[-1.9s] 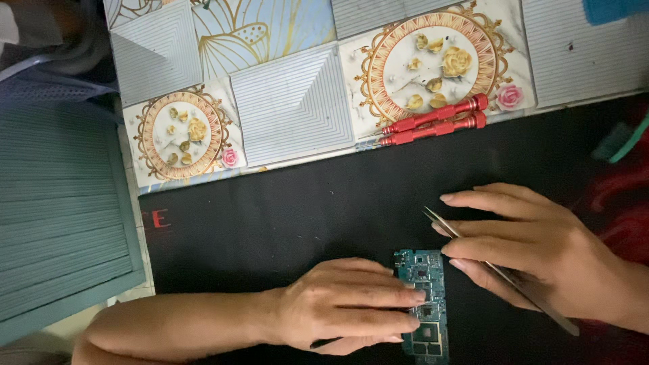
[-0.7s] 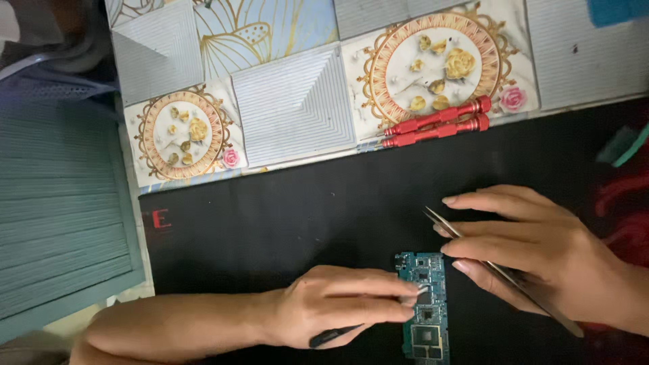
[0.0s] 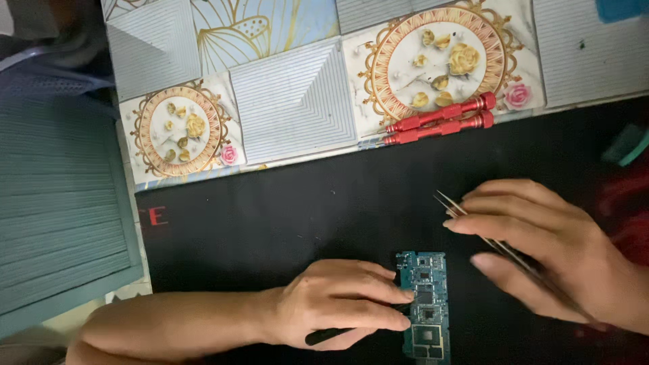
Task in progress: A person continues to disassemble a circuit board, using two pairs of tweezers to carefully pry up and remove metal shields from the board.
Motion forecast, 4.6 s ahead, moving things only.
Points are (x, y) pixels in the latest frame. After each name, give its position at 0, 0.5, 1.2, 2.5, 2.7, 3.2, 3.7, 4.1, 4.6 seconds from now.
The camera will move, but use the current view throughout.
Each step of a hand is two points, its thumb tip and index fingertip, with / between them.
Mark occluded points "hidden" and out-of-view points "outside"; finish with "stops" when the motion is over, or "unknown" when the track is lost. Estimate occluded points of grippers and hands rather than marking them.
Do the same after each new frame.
blue-green circuit board: (426, 307) (426, 307) (431, 280) (434, 273) (434, 274) stops
silver perforated tweezers: (515, 260) (545, 269) (525, 271) (520, 285) (522, 288) stops
black curved-tip tweezers: (343, 331) (341, 329) (349, 313) (365, 304) stops
left hand: (383, 329)/(405, 323) (386, 326)/(403, 322) (389, 306)/(417, 303) (411, 284)/(421, 279) (414, 285)/(421, 279) (407, 286)/(420, 279) (413, 283)/(420, 276) (410, 284)/(420, 278) (409, 286)/(419, 278)
right hand: (479, 260)/(453, 224) (478, 265)/(461, 236) (474, 266)/(458, 246) (477, 287)/(467, 284) (480, 292)/(468, 287) (487, 295)/(464, 290) (485, 289)/(466, 288) (482, 292)/(466, 289) (483, 296)/(465, 292)

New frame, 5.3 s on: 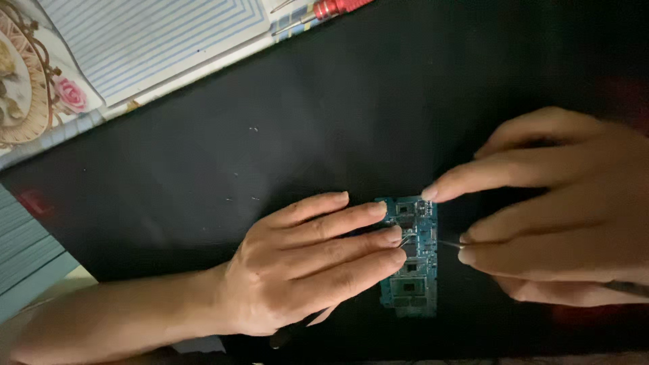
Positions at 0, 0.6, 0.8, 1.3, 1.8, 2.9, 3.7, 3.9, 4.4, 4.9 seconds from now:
blue-green circuit board: (414, 257) (414, 258) (414, 257) (414, 256) (416, 260) (434, 266) outside outside (427, 348) (427, 333)
silver perforated tweezers: (583, 280) (586, 282) (584, 278) (579, 268) (577, 275) (596, 284) outside outside outside outside
black curved-tip tweezers: (311, 316) (311, 318) (311, 317) (311, 317) (296, 345) (318, 356) outside outside outside outside
left hand: (390, 266)/(397, 257) (391, 265)/(397, 259) (385, 266)/(398, 258) (384, 269)/(398, 258) (401, 275)/(407, 272) (406, 299)/(430, 276) outside outside outside/(424, 360) (420, 347)/(402, 346)
right hand: (494, 289)/(472, 271) (501, 287)/(473, 269) (498, 292)/(469, 269) (494, 279)/(471, 261) (489, 275)/(473, 274) (491, 278)/(491, 279) (452, 261)/(443, 255) (460, 282)/(454, 281) (479, 254)/(467, 241) (484, 264)/(508, 270)

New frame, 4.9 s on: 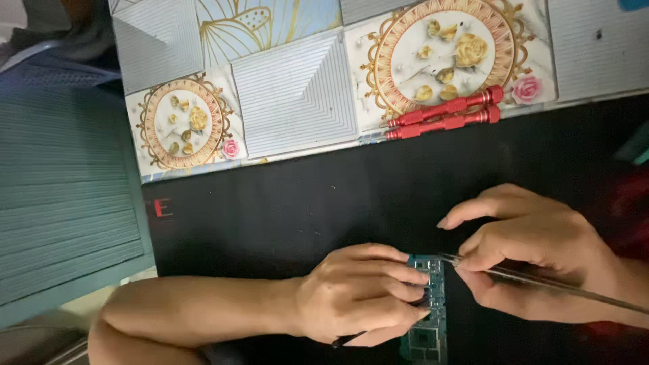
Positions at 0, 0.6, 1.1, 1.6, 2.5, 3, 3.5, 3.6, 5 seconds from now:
blue-green circuit board: (428, 307) (428, 293) (430, 280) (429, 280) (429, 302) (426, 309) stops
silver perforated tweezers: (537, 281) (514, 294) (516, 292) (516, 292) (525, 300) (536, 305) (536, 304) (540, 311) (544, 311)
black curved-tip tweezers: (353, 337) (352, 317) (353, 305) (353, 306) (355, 319) (350, 324) stops
left hand: (423, 316)/(412, 314) (420, 289)/(401, 297) (419, 281)/(411, 290) (421, 280)/(409, 292) (410, 300)/(416, 301) (406, 303)/(411, 308) (409, 301)/(412, 308) (410, 298)/(411, 307) (405, 302)/(412, 310)
right hand: (461, 268)/(474, 273) (453, 287)/(480, 301) (452, 273)/(493, 297) (452, 271)/(497, 296) (453, 297)/(493, 304) (456, 301)/(491, 311) (454, 300)/(495, 313) (459, 311)/(497, 322) (457, 304)/(497, 312)

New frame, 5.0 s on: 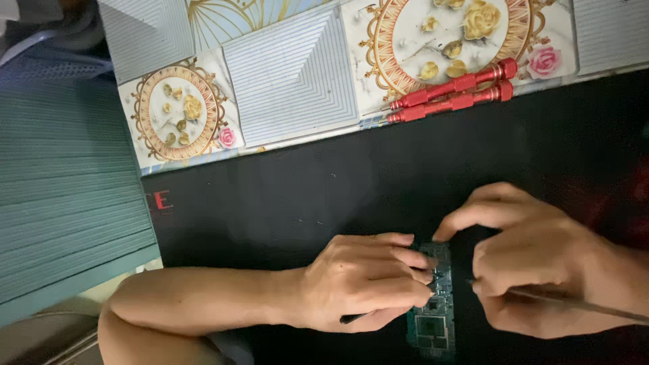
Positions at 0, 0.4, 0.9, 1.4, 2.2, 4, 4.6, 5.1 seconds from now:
blue-green circuit board: (435, 300) (435, 300) (435, 301) (441, 282) (442, 277) (434, 292) (433, 283) (445, 224)
silver perforated tweezers: (563, 301) (562, 299) (563, 293) (545, 284) (542, 283) hidden (483, 318) (530, 253)
black curved-tip tweezers: (356, 316) (356, 316) (356, 317) (360, 309) (361, 306) (380, 301) (375, 300) (365, 302)
left hand: (414, 293)/(421, 300) (414, 293)/(423, 299) (416, 293)/(419, 300) (426, 282)/(417, 291) (430, 277)/(416, 286) (409, 292)/(421, 293) (408, 278)/(418, 286) (418, 286)/(422, 287)
right hand: (469, 294)/(511, 302) (470, 293)/(510, 300) (468, 281)/(513, 296) (470, 259)/(519, 281) (469, 269)/(517, 289) outside/(409, 355) (476, 337)/(474, 323) (519, 274)/(462, 237)

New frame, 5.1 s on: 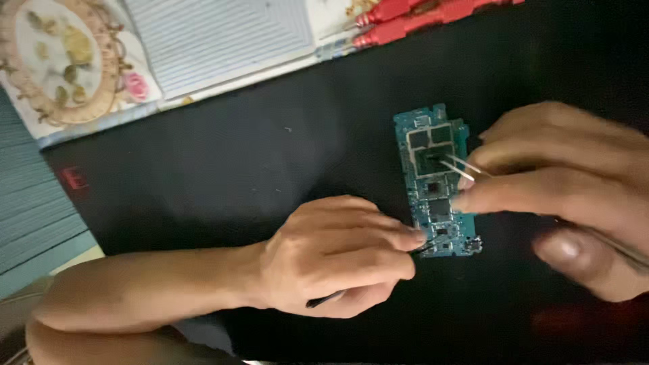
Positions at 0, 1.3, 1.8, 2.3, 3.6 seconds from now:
blue-green circuit board: (436, 182) (427, 170) stops
silver perforated tweezers: (558, 217) (536, 246) (533, 244) (543, 259) (541, 248)
black curved-tip tweezers: (335, 295) (316, 276) stops
left hand: (403, 269)/(408, 268) (401, 229)/(374, 243) (402, 230)/(374, 246) (403, 228)/(373, 247) (407, 231)/(379, 249)
right hand: (543, 248)/(458, 197) (458, 250)/(452, 241) (452, 236)/(449, 232) (442, 237)/(462, 241) (447, 240)/(461, 239)

